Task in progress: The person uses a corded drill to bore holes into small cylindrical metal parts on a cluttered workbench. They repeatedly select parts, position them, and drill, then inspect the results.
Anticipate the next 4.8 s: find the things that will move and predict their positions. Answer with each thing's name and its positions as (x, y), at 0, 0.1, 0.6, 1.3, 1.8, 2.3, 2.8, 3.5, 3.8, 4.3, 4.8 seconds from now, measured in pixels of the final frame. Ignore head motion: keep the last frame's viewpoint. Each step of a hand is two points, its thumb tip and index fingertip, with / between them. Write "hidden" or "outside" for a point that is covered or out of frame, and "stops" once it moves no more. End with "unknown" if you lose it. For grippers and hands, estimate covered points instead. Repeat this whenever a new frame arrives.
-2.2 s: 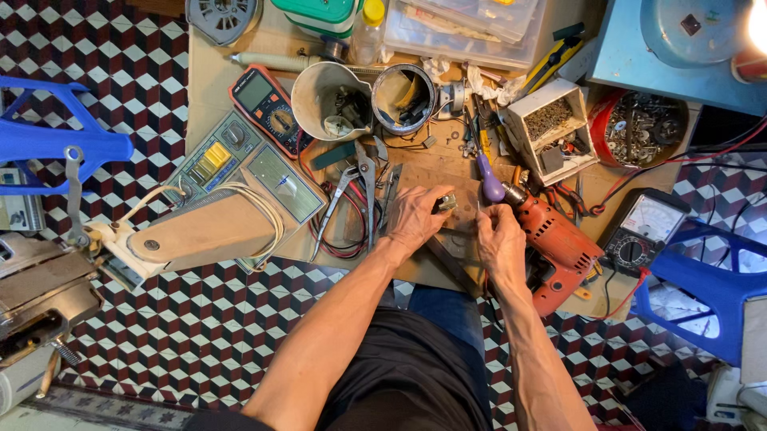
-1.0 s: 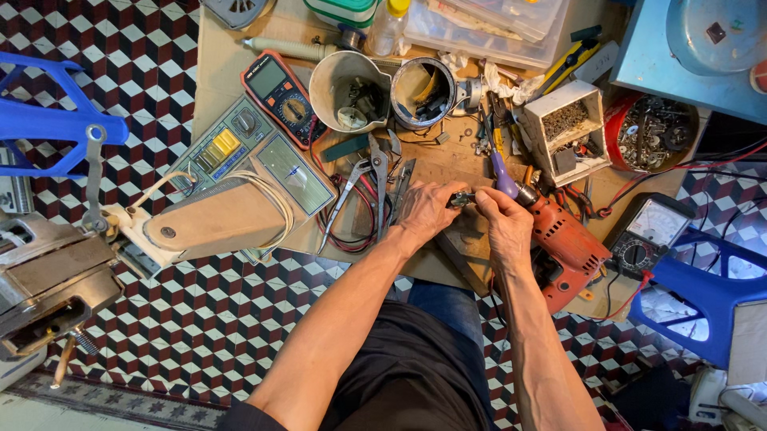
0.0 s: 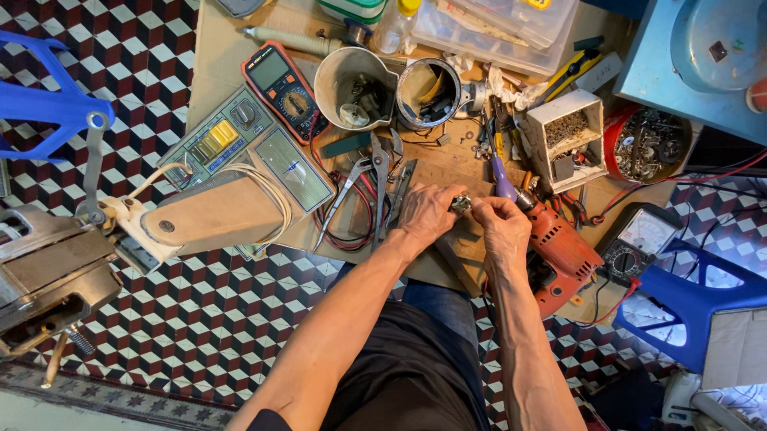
small metal bracket with cylindrical sleeve: (461, 204) (461, 204) (459, 204) (459, 202) (447, 203) (444, 198) (444, 199) (446, 202) (445, 202) (441, 204) (439, 210)
orange corded drill: (562, 245) (562, 245) (562, 245) (562, 245) (562, 245) (555, 248) (544, 246) (565, 283) (645, 360) (561, 273) (552, 266)
left hand: (451, 211)/(462, 189) (453, 213)/(462, 188) (453, 213)/(460, 187) (452, 214)/(460, 188) (450, 213)/(455, 189) (455, 206)/(451, 183) (452, 208)/(453, 187) (453, 209)/(454, 187) (457, 209)/(455, 188) (450, 210)/(449, 192) (442, 216)/(446, 196)
right hand: (477, 202)/(479, 203) (477, 201)/(480, 203) (474, 200)/(478, 201) (480, 202)/(480, 203) (484, 231)/(493, 219) (555, 294)/(562, 292) (550, 273)/(541, 265) (571, 320)/(553, 305) (636, 397)/(630, 351) (549, 312)/(571, 278) (541, 300)/(560, 266)

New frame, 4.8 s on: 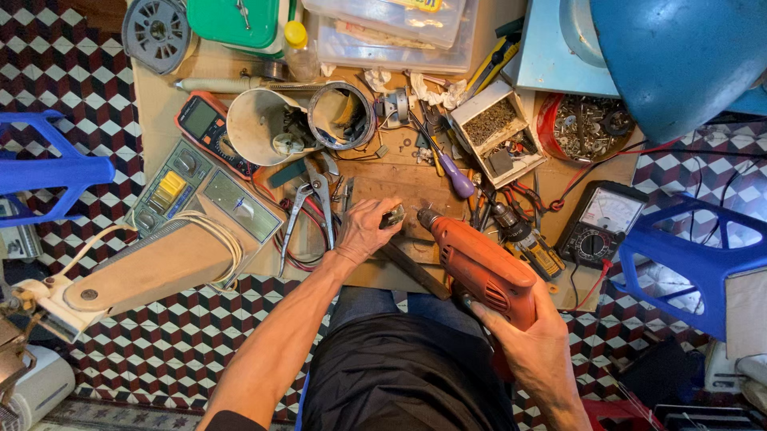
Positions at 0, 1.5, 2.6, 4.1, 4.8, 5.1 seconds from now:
small metal bracket with cylindrical sleeve: (392, 217) (385, 213) (418, 190) (372, 204) (397, 215) (399, 217)
orange corded drill: (485, 269) (486, 273) (472, 208) (489, 217) stops
left hand: (398, 222)/(396, 201) (396, 215)/(390, 199) (428, 208)/(423, 184) (385, 210)/(377, 190) (405, 223)/(399, 201) (407, 228)/(400, 203)
right hand: (479, 308)/(504, 265) (482, 310)/(509, 265) (495, 209)/(489, 191) (413, 213)/(418, 199) (424, 204)/(428, 184) (420, 207)/(424, 187)

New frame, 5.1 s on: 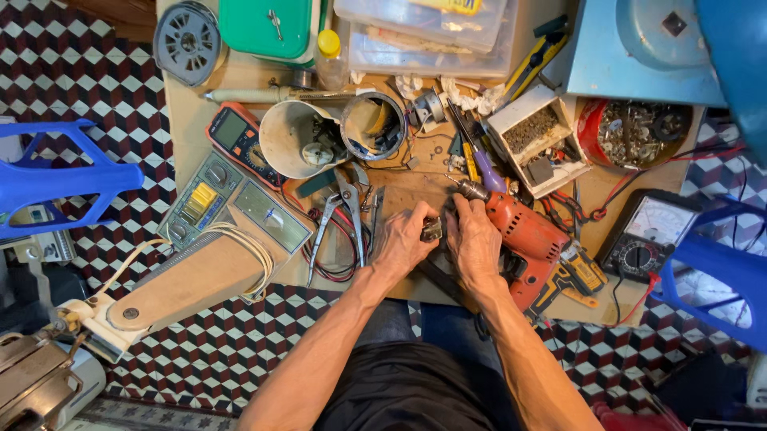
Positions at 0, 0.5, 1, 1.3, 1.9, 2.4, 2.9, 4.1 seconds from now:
small metal bracket with cylindrical sleeve: (430, 227) (391, 199) (400, 202) stops
round red tin of screws and washers: (635, 134) (635, 134) (635, 134) (635, 134) (635, 134) (626, 134) (641, 196) (540, 230)
left hand: (438, 238)/(432, 213) (410, 199)/(394, 188) (412, 201)/(382, 185) (388, 190)/(390, 179) (423, 213)/(424, 184) (381, 242)/(369, 223) (420, 244)/(415, 221) (472, 227)/(465, 188)
right hand: (452, 218)/(457, 197) (464, 237)/(465, 236) (451, 252)/(459, 238) (475, 261)/(481, 245) (597, 201)/(575, 201) (596, 157)/(590, 161) (618, 220)/(593, 212) (543, 250)/(551, 222)

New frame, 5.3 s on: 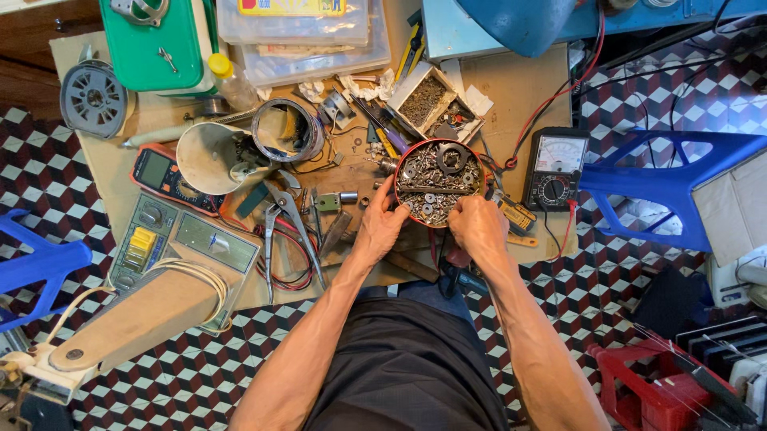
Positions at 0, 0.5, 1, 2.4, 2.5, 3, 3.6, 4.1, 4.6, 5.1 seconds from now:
dark toothed metal ring: (451, 158) (451, 158) (451, 158) (451, 158) (451, 158) (451, 158) (445, 196) (438, 194) (441, 196) (445, 198)
right hand: (454, 212)/(456, 215) (468, 202)/(462, 203) (471, 198)/(465, 191) (466, 198)/(463, 176) (463, 200)/(458, 178) (452, 211)/(451, 185) (447, 221)/(443, 196) (445, 190)/(447, 159) (446, 204)/(443, 175) (437, 186)/(439, 156)

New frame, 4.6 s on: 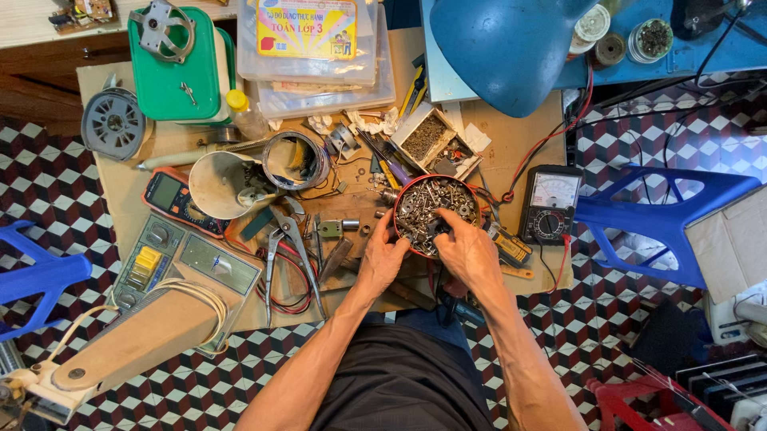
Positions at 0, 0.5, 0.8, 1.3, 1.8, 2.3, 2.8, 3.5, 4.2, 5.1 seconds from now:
round red tin of screws and washers: (436, 215) (435, 215) (436, 216) (437, 215) (437, 216) (437, 215) (438, 214) (528, 138) (526, 120) (492, 131)
left hand: (406, 240)/(392, 209) (407, 238)/(393, 207) (408, 240)/(392, 209) (408, 239)/(392, 208) (407, 240)/(394, 208) (405, 239)/(392, 210) (405, 236)/(391, 209) (489, 167)/(468, 154) (500, 143)/(493, 145) (330, 219)/(329, 217)
right hand: (443, 236)/(441, 207) (435, 218)/(438, 189) (434, 224)/(433, 199) (436, 256)/(429, 215) (481, 223)/(475, 217) (482, 235)/(477, 233) (479, 232)/(474, 228) (543, 227)/(535, 226) (542, 214)/(533, 213) (430, 269)/(429, 255)

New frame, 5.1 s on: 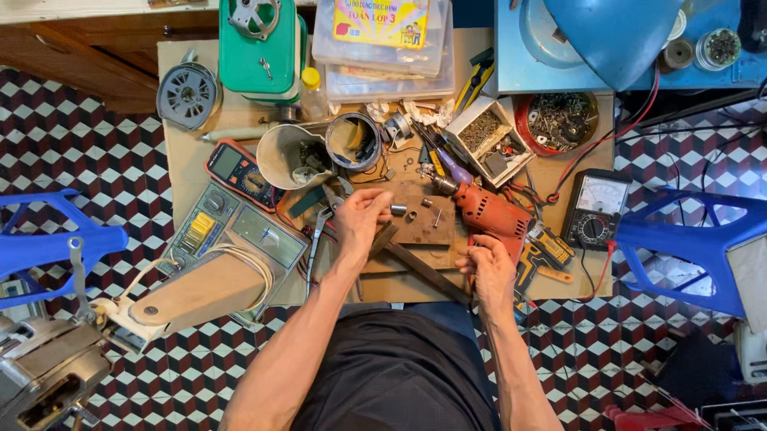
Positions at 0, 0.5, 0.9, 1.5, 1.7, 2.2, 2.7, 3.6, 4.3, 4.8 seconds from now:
small metal bracket with cylindrical sleeve: (393, 211) (393, 211) (393, 211) (381, 212) (383, 222) (393, 234) (389, 241) (382, 225) (392, 186) (402, 179)
small cylindrical metal bushing: (427, 204) (427, 204) (427, 204) (427, 204) (427, 204) (427, 204) (427, 204) hidden (433, 187) (428, 182)
left hand: (387, 195)/(384, 194) (390, 192)/(397, 182) (385, 198)/(391, 187) (377, 225)/(375, 206) (379, 238)/(377, 220) (403, 241)/(400, 224) (404, 243)/(394, 226) (392, 228)/(384, 214) (385, 177)/(400, 180) (393, 170)/(407, 176)
right hand: (476, 251)/(474, 238) (508, 258)/(509, 249) (487, 245)/(488, 241) (430, 224)/(430, 216) (425, 226)/(422, 221) (421, 231)/(408, 222) (416, 234)/(403, 228) (426, 214)/(424, 203) (444, 193)/(447, 186) (441, 176)/(442, 168)

